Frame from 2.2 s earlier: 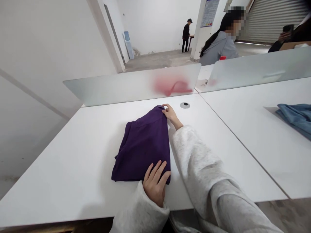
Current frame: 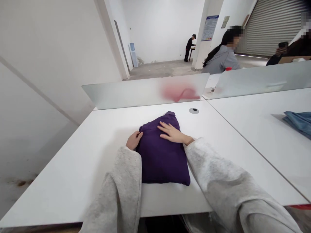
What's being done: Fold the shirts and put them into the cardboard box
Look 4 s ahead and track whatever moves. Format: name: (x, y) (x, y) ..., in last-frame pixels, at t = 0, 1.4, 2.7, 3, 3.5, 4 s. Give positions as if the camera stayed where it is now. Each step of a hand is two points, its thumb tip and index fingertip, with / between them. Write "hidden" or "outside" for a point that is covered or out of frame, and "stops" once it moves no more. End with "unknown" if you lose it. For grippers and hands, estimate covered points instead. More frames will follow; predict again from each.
purple shirt: (162, 151) (165, 148) (168, 163) (169, 170) (169, 170) hidden
left hand: (142, 132)/(140, 138) (166, 151)/(165, 141) (219, 218)/(205, 187) (152, 159)/(143, 150) (141, 161)/(136, 153) unknown
right hand: (161, 135)/(158, 127) (167, 134)/(163, 127) (168, 126)/(169, 118) (165, 132)/(167, 118) (161, 132)/(161, 123) unknown

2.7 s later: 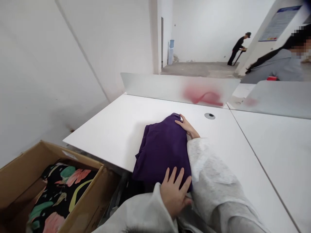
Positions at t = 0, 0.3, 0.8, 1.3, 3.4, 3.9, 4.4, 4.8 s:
purple shirt: (164, 150) (164, 155) (168, 148) outside (69, 171) stops
left hand: (187, 202)/(186, 177) (151, 138)/(147, 131) (142, 135)/(141, 130) outside (48, 213)/(44, 221) unknown
right hand: (175, 121)/(179, 115) (171, 124)/(177, 114) (163, 118)/(165, 111) outside (110, 152)/(107, 154) (230, 146)/(224, 142) outside outside

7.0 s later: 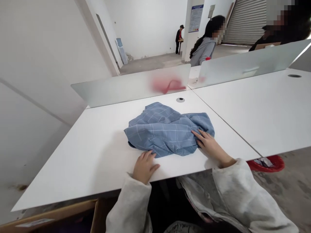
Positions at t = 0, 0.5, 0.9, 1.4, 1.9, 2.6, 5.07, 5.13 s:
blue checked shirt: (166, 131) (150, 155) (152, 131) (158, 151) (154, 128) (152, 118) (150, 129) (150, 130)
left hand: (157, 161)/(156, 155) (110, 138)/(112, 139) unknown
right hand: (198, 139)/(192, 131) (212, 111)/(210, 109) (185, 82)/(190, 52) (170, 151)/(166, 139) (162, 123)/(161, 116) (162, 112)/(162, 112) (206, 84)/(203, 83) (210, 84)/(208, 83)

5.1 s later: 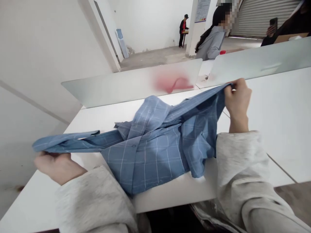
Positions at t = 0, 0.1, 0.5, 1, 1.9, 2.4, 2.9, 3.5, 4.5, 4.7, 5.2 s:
blue checked shirt: (155, 148) (155, 148) (154, 149) (158, 149) (156, 145) (159, 133) (163, 154) (166, 150) (161, 151) (163, 153) (167, 155)
right hand: (229, 86)/(224, 84) (234, 86)/(229, 84) (164, 126)/(161, 121) (171, 113)/(167, 113) (163, 123)/(162, 117) (218, 86)/(212, 87) (198, 113)/(190, 113) (186, 124)/(178, 129) (185, 130)/(178, 132) (192, 137)/(189, 140) (193, 139)/(189, 139)

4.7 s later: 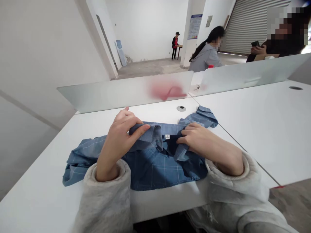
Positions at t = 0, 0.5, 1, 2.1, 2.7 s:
left hand: (147, 126)/(143, 130) (152, 140)/(147, 143) (154, 132)/(149, 137) (153, 124)/(152, 120) (161, 130)/(158, 123)
right hand: (183, 143)/(181, 146) (183, 143)/(180, 143) (171, 136)/(171, 136) (177, 140)/(178, 143) (166, 134)/(163, 130)

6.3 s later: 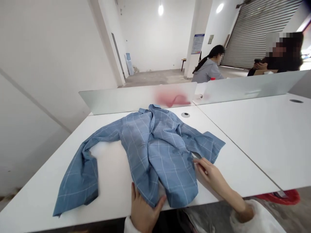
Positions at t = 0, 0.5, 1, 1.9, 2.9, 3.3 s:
blue checked shirt: (155, 149) (154, 150) (156, 163) hidden (153, 159) (155, 159)
left hand: (160, 195)/(154, 179) (124, 188)/(124, 186) (118, 230)/(121, 230) (165, 180)/(166, 170) (168, 178)/(167, 165) (168, 177)/(167, 165)
right hand: (197, 162)/(192, 159) (197, 151)/(194, 154) (210, 183)/(212, 165) unknown

